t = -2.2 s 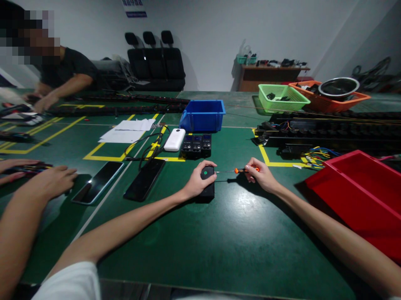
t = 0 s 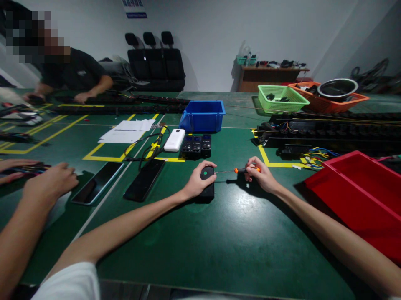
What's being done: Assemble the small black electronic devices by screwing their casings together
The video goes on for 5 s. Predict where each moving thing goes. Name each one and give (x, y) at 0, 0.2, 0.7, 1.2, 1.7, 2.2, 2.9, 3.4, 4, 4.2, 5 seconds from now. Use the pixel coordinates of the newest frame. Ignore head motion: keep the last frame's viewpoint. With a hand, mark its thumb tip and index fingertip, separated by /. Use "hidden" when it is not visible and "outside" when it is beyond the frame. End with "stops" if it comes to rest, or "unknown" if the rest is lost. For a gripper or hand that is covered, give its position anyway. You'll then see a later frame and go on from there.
right hand: (247, 168)/(249, 166) (247, 168)/(249, 168) (246, 168)/(246, 169) (238, 180)/(244, 176) (242, 178)/(243, 173) (242, 175)/(243, 172) (243, 173)/(241, 173) (240, 179)/(240, 173) stops

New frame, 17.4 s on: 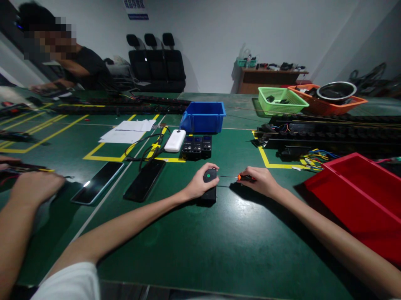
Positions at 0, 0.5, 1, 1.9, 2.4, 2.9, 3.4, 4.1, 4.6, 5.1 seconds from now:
left hand: (220, 179)/(219, 170) (220, 180)/(219, 171) (220, 180)/(219, 171) (220, 180)/(219, 171) (220, 180)/(219, 171) (220, 179)/(219, 171) (220, 180)/(218, 171) (220, 184)/(221, 173) (221, 186)/(222, 175) (225, 199)/(226, 179)
right hand: (239, 183)/(240, 180) (239, 182)/(240, 182) (238, 181)/(240, 181) (239, 184)/(242, 181) (239, 182)/(242, 182) (240, 178)/(244, 177) (238, 180)/(240, 178) (238, 180)/(238, 178) (238, 182)/(233, 176) (234, 191)/(224, 181)

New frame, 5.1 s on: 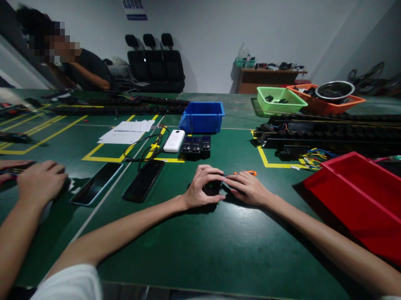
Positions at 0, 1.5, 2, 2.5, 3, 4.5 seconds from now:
small black device with green dot: (212, 187) (211, 179) (219, 184) (223, 184) (224, 181) (224, 180)
left hand: (224, 199)/(224, 179) (218, 181)/(212, 164) (222, 194)/(220, 172) (223, 196)/(223, 168) (225, 191)/(224, 173) (221, 190)/(220, 176)
right hand: (233, 191)/(223, 181) (231, 194)/(221, 180) (233, 194)/(226, 179) (232, 195)/(227, 175) (233, 191)/(230, 171) (234, 187)/(233, 167)

